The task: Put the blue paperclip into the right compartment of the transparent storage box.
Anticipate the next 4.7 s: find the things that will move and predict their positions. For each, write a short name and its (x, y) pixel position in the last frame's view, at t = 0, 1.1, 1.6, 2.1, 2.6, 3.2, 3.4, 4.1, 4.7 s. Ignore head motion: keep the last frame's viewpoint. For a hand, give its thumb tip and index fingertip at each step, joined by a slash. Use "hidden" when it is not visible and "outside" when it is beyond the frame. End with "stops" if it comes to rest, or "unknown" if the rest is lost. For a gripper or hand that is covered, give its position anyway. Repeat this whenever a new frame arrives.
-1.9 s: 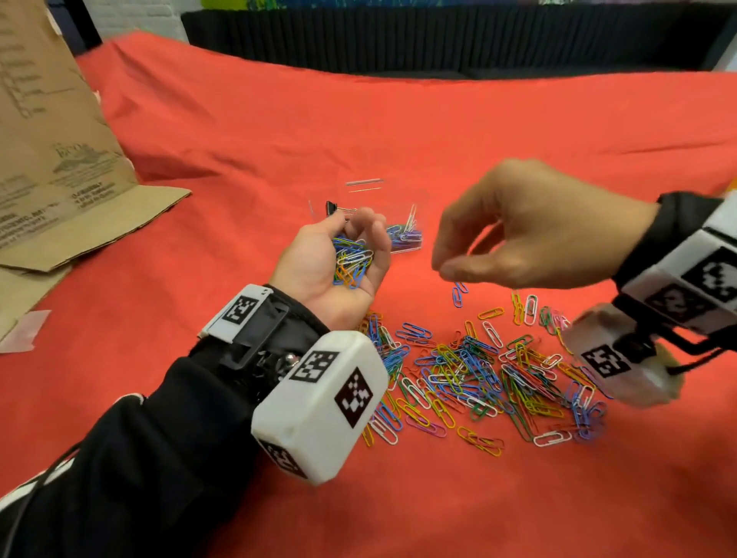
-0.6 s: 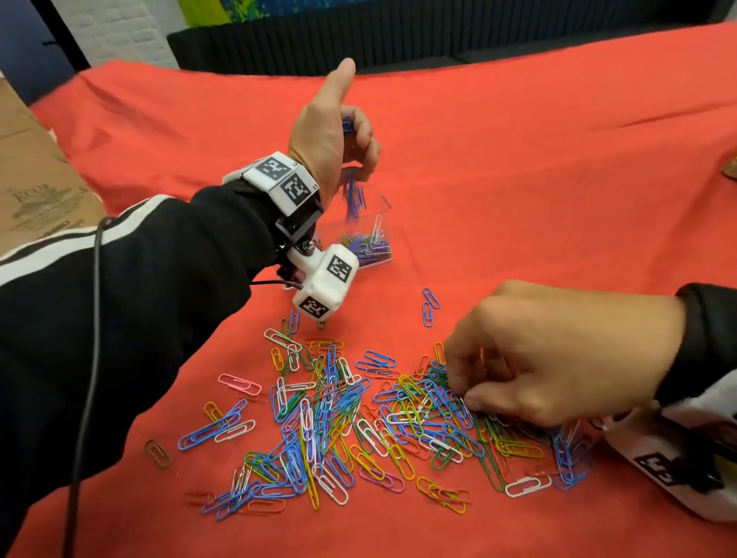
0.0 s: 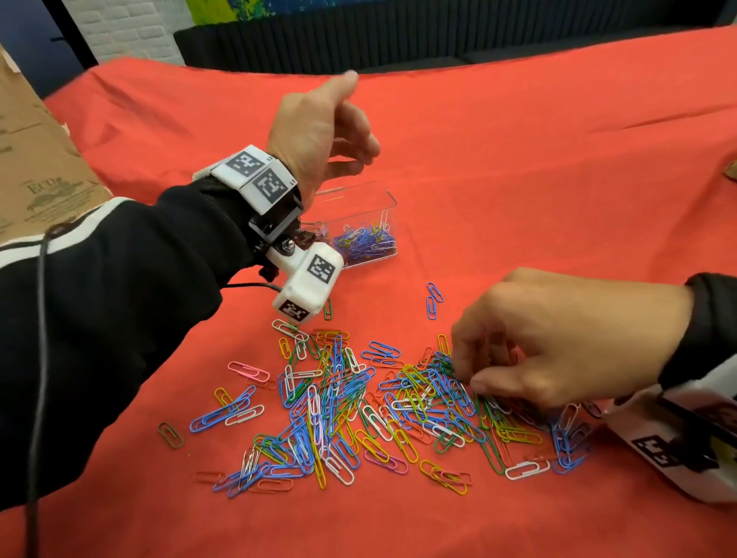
red paperclips: hidden (379, 320) (363, 164) hidden hidden hidden hidden hidden hidden
blue and green paperclips: hidden (435, 322) (456, 345) (457, 334) (444, 264) (341, 203) hidden hidden hidden
small bunch of mixed paperclips: hidden hidden hidden hidden hidden hidden hidden (358, 342) (395, 330)
pile of colorful paperclips: (386, 408) (386, 408) (386, 408) (386, 408) (386, 408) (386, 408) (386, 408) (350, 414) (399, 412)
left hand: (360, 82)/(368, 135) (369, 321)/(369, 311) (359, 168)/(351, 165) (351, 189)/(360, 188) (331, 338)/(323, 292) (333, 377)/(333, 337) (332, 368)/(336, 337) (268, 466)/(313, 340) (311, 371)/(311, 358)
right hand: (465, 383)/(461, 377) (436, 334)/(430, 331) (450, 361)/(443, 356) (456, 347)/(445, 344) (454, 268)/(444, 269) (353, 192)/(339, 200) (364, 180)/(347, 181) (340, 400)/(341, 347) (383, 320)/(369, 313)

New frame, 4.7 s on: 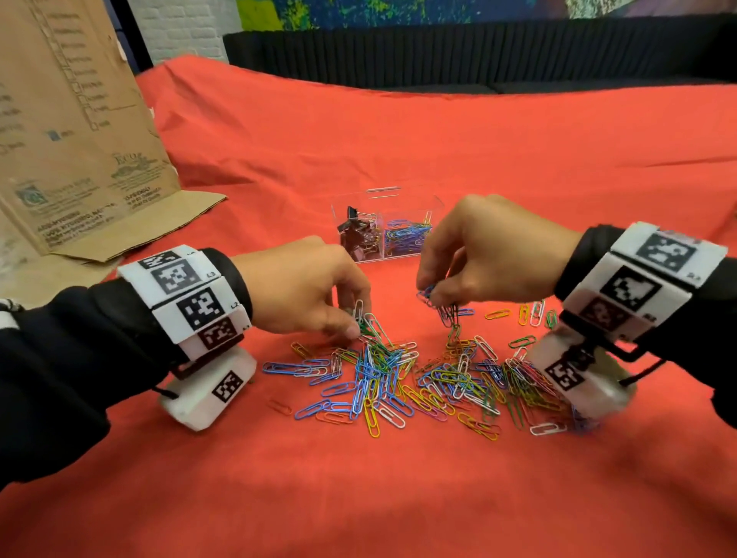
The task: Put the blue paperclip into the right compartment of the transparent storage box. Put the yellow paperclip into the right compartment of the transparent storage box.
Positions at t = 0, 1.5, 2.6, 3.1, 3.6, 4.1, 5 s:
small bunch of mixed paperclips: (443, 307) (406, 228) hidden hidden hidden hidden hidden
bunch of white, green and blue paperclips: (362, 321) (342, 302) hidden hidden hidden hidden hidden
left hand: (367, 334)/(366, 325) (347, 314)/(342, 305) (405, 199)/(418, 196) (402, 195)/(430, 213) (403, 182)/(437, 200) (284, 392)/(332, 335) (389, 316)/(388, 315)
right hand: (434, 298)/(423, 290) (401, 185)/(387, 210) (506, 151)/(500, 164) (482, 190)/(481, 200) (485, 210)/(483, 219) (540, 343)/(515, 299) (503, 333)/(502, 301)

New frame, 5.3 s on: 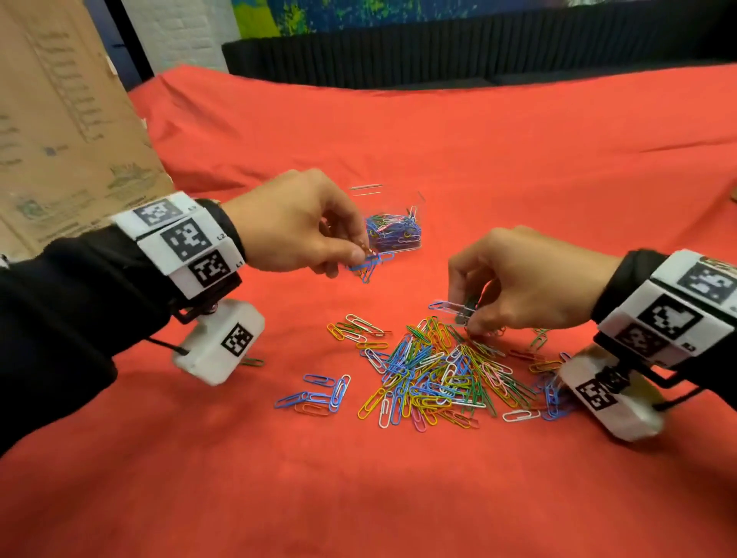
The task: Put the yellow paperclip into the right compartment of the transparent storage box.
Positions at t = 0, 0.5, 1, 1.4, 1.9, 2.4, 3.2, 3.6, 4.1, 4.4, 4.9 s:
bunch of mostly blue paperclips: (366, 265) (395, 196) hidden hidden hidden hidden hidden hidden hidden hidden hidden
bunch of white and dark paperclips: (457, 311) (452, 329) (451, 339) (445, 329) (447, 324) (451, 229) hidden hidden hidden hidden hidden
bunch of blue and yellow paperclips: hidden hidden hidden hidden hidden (415, 337) (365, 325) (363, 322) (373, 263) (390, 154) hidden
left hand: (362, 257)/(364, 253) (395, 194)/(389, 186) (374, 212)/(357, 206) (250, 403)/(263, 352) (341, 336)/(335, 333) (424, 352)/(424, 326) (384, 347)/(381, 327) (382, 343)/(377, 326) (378, 283)/(376, 274) (395, 174)/(392, 168) (403, 206)/(413, 188)
right hand: (466, 335)/(457, 315) (463, 336)/(445, 328) (461, 330)/(439, 334) (451, 332)/(444, 331) (452, 329)/(445, 325) (460, 231)/(452, 226) (412, 180)/(391, 176) (414, 191)/(387, 208) (446, 162)/(414, 170) (473, 162)/(447, 159) (462, 180)/(440, 184)

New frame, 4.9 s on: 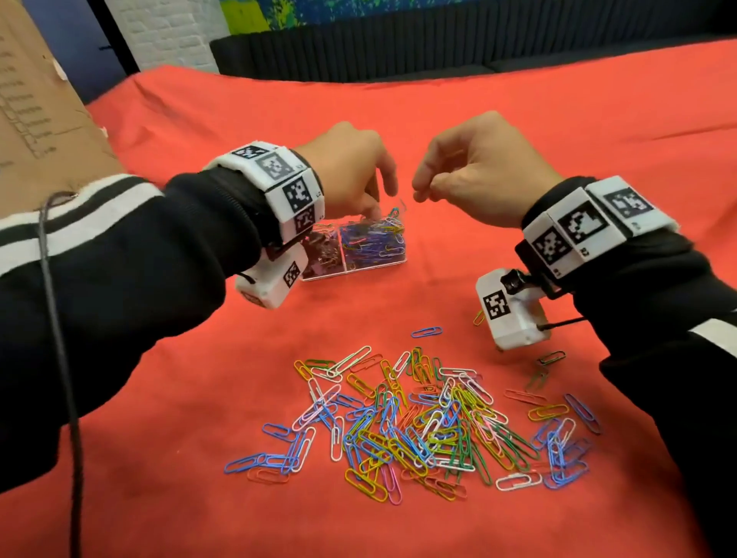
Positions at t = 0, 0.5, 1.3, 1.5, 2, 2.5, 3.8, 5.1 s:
small bunch of colorful paperclips: hidden hidden hidden hidden (396, 391) (374, 238) hidden hidden
bunch of mostly yellow paperclips: hidden hidden hidden hidden (472, 400) (467, 396) (375, 197) hidden
pile of colorful paperclips: (420, 423) (420, 423) (420, 423) (420, 423) (438, 437) (430, 435) (430, 435) (421, 447)
left hand: (380, 216)/(392, 195) (348, 214)/(390, 229) (394, 321)/(369, 304) (406, 409)/(383, 343) (411, 385)/(407, 376) (373, 233)/(371, 224) (298, 450)/(321, 389) (341, 403)/(346, 378)
right hand: (443, 187)/(418, 192) (453, 194)/(424, 206) (470, 276)/(453, 289) (489, 335)/(464, 332) (467, 385)/(449, 381) (465, 385)/(460, 387) (372, 181)/(362, 178) (401, 433)/(385, 373)

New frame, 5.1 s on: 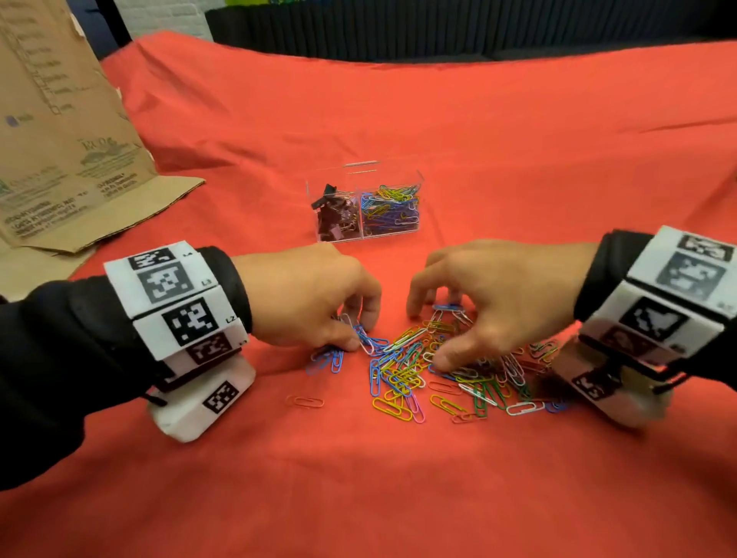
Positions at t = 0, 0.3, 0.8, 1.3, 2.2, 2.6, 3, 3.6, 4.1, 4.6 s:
blue and pink paperclips: (359, 334) (359, 308) (389, 152) hidden hidden hidden hidden hidden hidden hidden
bunch of yellow and green paperclips: (451, 316) (451, 325) (458, 320) (461, 319) (465, 298) (411, 146) hidden hidden hidden hidden
white and blue paperclips: hidden (342, 348) (342, 348) (342, 348) (342, 348) (342, 348) (345, 344) (337, 341) (346, 329) (380, 165)
bunch of multicolored paperclips: hidden hidden hidden hidden hidden hidden hidden hidden (404, 349) (433, 330)
pile of colorful paperclips: (449, 370) (460, 365) (460, 365) (460, 365) (460, 365) (460, 365) (460, 365) (460, 365) (428, 383) (457, 366)
left hand: (367, 346)/(371, 326) (362, 312)/(359, 303) (387, 154)/(384, 149) (383, 167)/(397, 163) (365, 174)/(375, 180) (333, 385)/(373, 310) (349, 360)/(359, 334) (360, 377)/(362, 332) (342, 327)/(339, 327) (370, 166)/(377, 165)
right hand: (426, 368)/(407, 322) (447, 334)/(428, 330) (464, 323)/(429, 325) (464, 325)/(428, 327) (461, 316)/(440, 310) (403, 157)/(385, 145) (405, 166)/(387, 159) (413, 174)/(384, 190) (395, 374)/(370, 355) (427, 345)/(402, 343)

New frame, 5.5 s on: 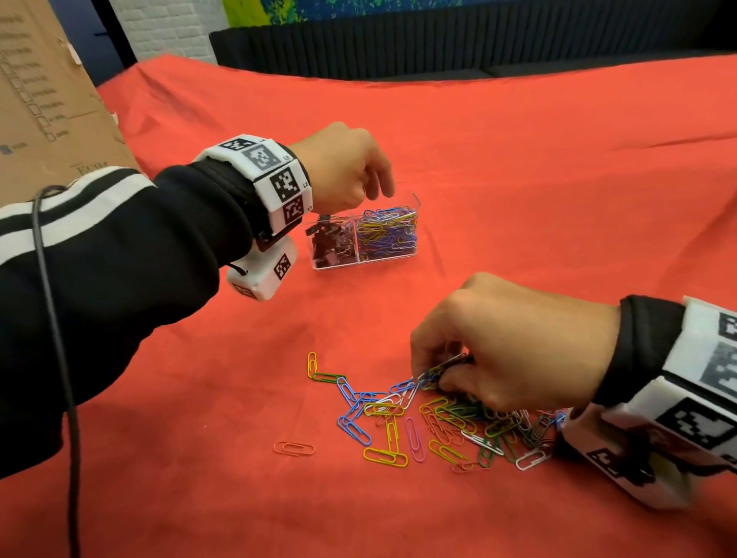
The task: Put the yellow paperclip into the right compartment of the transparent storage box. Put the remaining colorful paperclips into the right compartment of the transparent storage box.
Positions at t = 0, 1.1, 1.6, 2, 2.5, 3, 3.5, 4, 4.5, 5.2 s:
bunch of multicolored paperclips: (442, 369) (385, 213) hidden hidden hidden hidden hidden hidden hidden hidden
green and yellow paperclips: hidden hidden hidden hidden hidden (425, 358) (388, 194) (391, 193) hidden hidden
bunch of yellow, white and blue paperclips: hidden hidden hidden hidden hidden (493, 361) (495, 333) (462, 225) (386, 182) (386, 209)
pile of colorful paperclips: (449, 423) (449, 423) (449, 423) (449, 423) (474, 432) (472, 413) stops
left hand: (350, 177)/(389, 195) (334, 378)/(362, 361) (353, 365)/(374, 367) unknown
right hand: (441, 381)/(415, 381) (404, 177)/(375, 182) (400, 210)/(364, 217) (464, 297)/(446, 290) (481, 449)/(456, 382) (494, 369)/(468, 366) (496, 341)/(470, 338) (467, 232)/(438, 221) (389, 182)/(367, 174) (430, 189)/(397, 202)

